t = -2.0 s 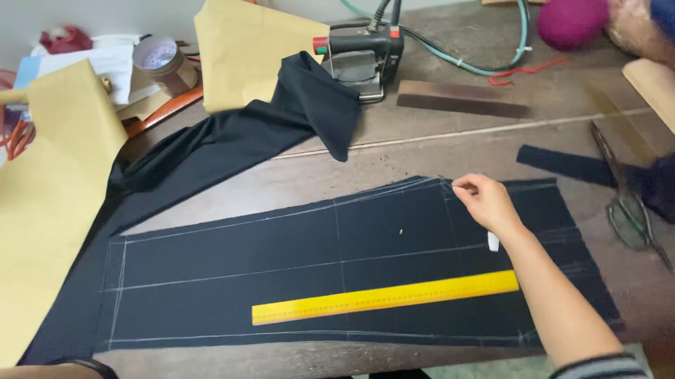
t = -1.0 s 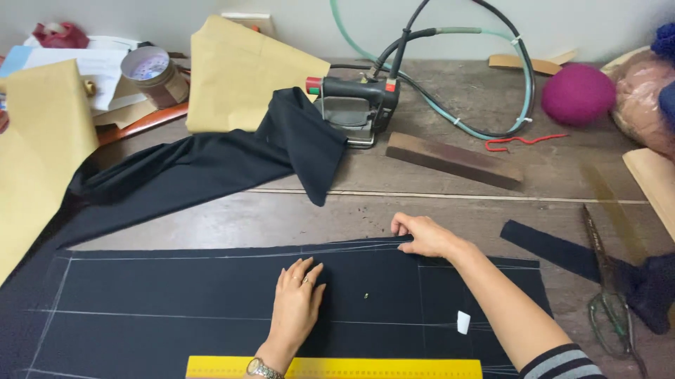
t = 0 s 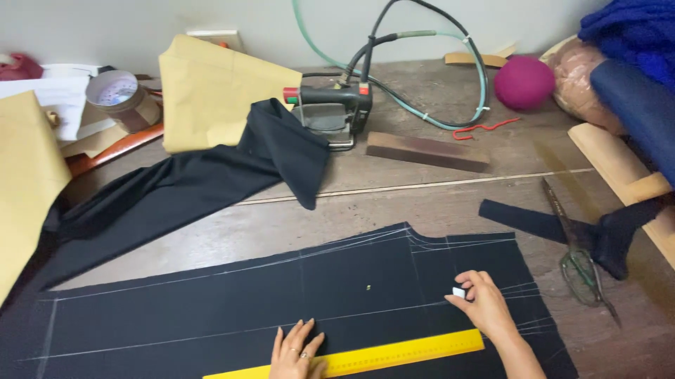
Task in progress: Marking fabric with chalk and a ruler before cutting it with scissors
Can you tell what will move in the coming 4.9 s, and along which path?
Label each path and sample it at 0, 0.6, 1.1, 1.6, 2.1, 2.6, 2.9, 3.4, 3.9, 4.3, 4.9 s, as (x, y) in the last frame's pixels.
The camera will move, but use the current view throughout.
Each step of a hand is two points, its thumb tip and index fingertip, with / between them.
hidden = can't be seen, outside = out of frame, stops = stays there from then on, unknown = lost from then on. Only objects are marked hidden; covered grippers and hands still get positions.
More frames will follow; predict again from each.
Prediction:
yellow ruler: (346, 362) (341, 363) (346, 361) (348, 359) (391, 363) (411, 366) (492, 366) (482, 343) (487, 338) stops
white tailor's chalk: (459, 293) (457, 295) (458, 304) (469, 308) (513, 292) (493, 284) (513, 262) (512, 226) (488, 233) (480, 235) (474, 237)
left hand: (324, 363)/(322, 335) (310, 371)/(308, 347) (331, 363)/(330, 350) (340, 358)/(332, 350) (369, 362)/(362, 358) (421, 347)/(416, 352) (497, 339)/(479, 326) (471, 344)/(444, 331) (472, 331)/(447, 318) stops
right hand: (449, 299)/(456, 284) (454, 297)/(463, 290) (452, 303)/(463, 300) (453, 308)/(460, 301) (495, 293)/(492, 293) (483, 287)/(482, 285) (496, 261)/(493, 262) (496, 228)/(484, 224) (468, 233)/(461, 233) (460, 237)/(454, 236) (455, 238)/(452, 239)

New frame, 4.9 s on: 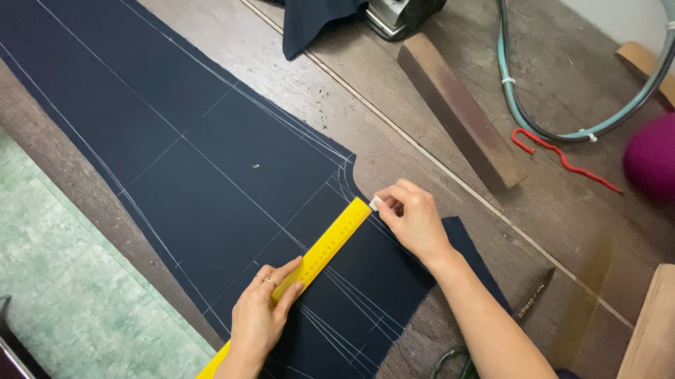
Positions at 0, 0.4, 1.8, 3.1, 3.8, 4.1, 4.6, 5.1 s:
yellow ruler: (287, 290) (284, 286) (295, 162) (292, 155) (327, 183) stops
white tailor's chalk: (376, 203) (394, 227) (441, 274) (488, 332) (444, 293) (449, 292) (457, 297) (455, 298)
left hand: (300, 286)/(298, 259) (289, 281)/(291, 255) (256, 122)/(253, 130) (261, 119)/(255, 118) (229, 93)/(220, 85) (257, 118)/(256, 99) (318, 190)/(333, 175) (318, 183)/(333, 174)
right hand: (377, 203)/(374, 202) (396, 226)/(395, 230) (453, 281)/(448, 278) (496, 333)/(488, 333) (455, 299)/(454, 298) (460, 300)/(457, 300) (466, 305)/(465, 306) (465, 306)/(462, 308)

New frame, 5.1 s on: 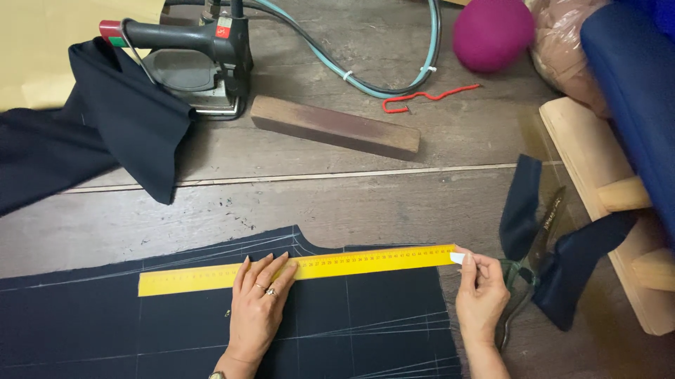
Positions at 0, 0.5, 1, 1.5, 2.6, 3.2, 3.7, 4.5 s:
white tailor's chalk: (458, 258) (457, 258) (457, 259) (457, 259) (460, 257) (351, 247) (345, 249) (459, 237)
left hand: (291, 281)/(296, 264) (291, 281)/(295, 264) (290, 281)/(295, 264) (291, 280)/(295, 262) (370, 295)/(376, 265) (380, 285)/(374, 269) (379, 278)/(363, 254) (386, 288)/(403, 259)
right hand: (468, 258)/(468, 260) (469, 259)/(468, 262) (469, 259)/(468, 261) (470, 259)/(468, 261) (473, 257)/(471, 260) (355, 247)/(354, 249) (343, 249)/(355, 254) (461, 238)/(463, 242)

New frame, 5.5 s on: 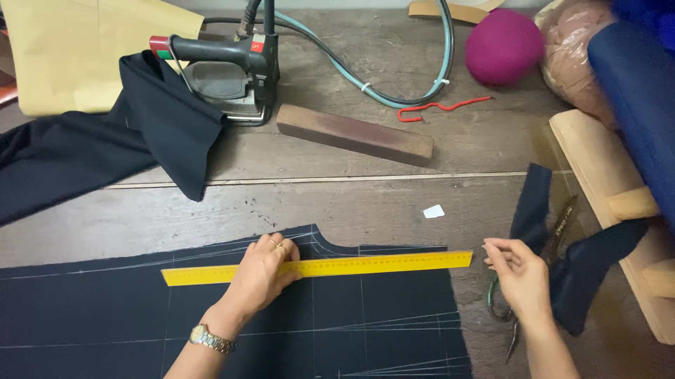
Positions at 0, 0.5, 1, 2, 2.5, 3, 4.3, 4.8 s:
yellow ruler: (319, 267) (293, 308) (254, 245) (270, 178) stops
green-handled scissors: (540, 263) (540, 263) (540, 263) (549, 275) (567, 276) (536, 245) (543, 243) (527, 247)
left hand: (297, 274)/(294, 266) (278, 307)/(270, 306) (261, 257)/(246, 239) (321, 300)/(319, 272) (375, 294)/(371, 291) (447, 264)/(435, 263) stops
right hand: (489, 248)/(486, 243) (451, 241)/(446, 240) (479, 249)/(478, 249) (524, 305)/(563, 287) (528, 294)/(533, 279) (524, 259)/(528, 250) (553, 251)/(536, 249) (526, 253)/(526, 254)

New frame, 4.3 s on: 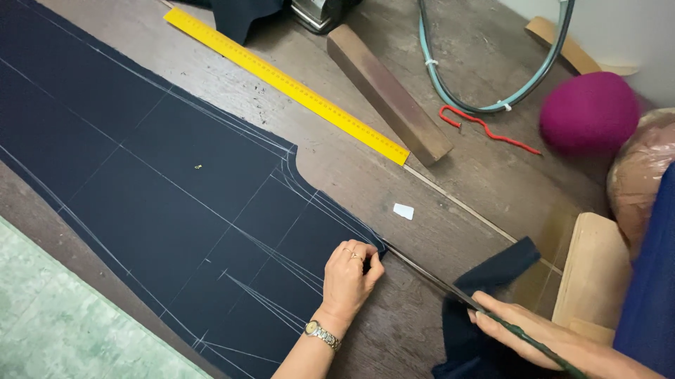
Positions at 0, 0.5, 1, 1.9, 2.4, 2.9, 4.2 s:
green-handled scissors: (469, 301) (454, 294) (456, 299) (454, 298) (449, 295) (441, 290) (420, 278)
left hand: (374, 252)/(372, 257) (372, 252)/(366, 253) (337, 250)/(335, 231) stops
right hand: (478, 322)/(468, 313) (454, 307)/(456, 310) (454, 311)/(464, 315) (451, 306)/(470, 317) (444, 301)/(461, 313) (436, 295)/(457, 307) (414, 282)/(434, 297)

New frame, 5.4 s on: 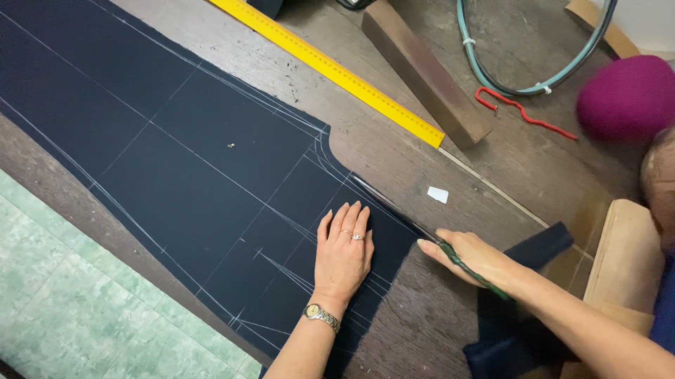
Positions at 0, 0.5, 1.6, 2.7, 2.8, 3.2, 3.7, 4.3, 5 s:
green-handled scissors: (432, 238) (434, 233) (425, 218) (415, 226) (414, 226) (416, 230) (412, 235) (399, 235) (384, 243)
left hand: (368, 232)/(367, 208) (370, 232)/(368, 209) (305, 184)/(307, 165) (305, 186)/(309, 167) (305, 186)/(309, 166) (305, 182)/(309, 162) (305, 184)/(309, 163) (299, 166)/(311, 143) (298, 160)/(307, 138)
right hand: (421, 241)/(442, 258) (425, 237)/(448, 254) (420, 232)/(440, 234) (409, 234)/(428, 247) (407, 231)/(425, 247) (407, 242)/(429, 253) (401, 245)/(425, 259) (391, 240)/(407, 259) (370, 248)/(393, 268)

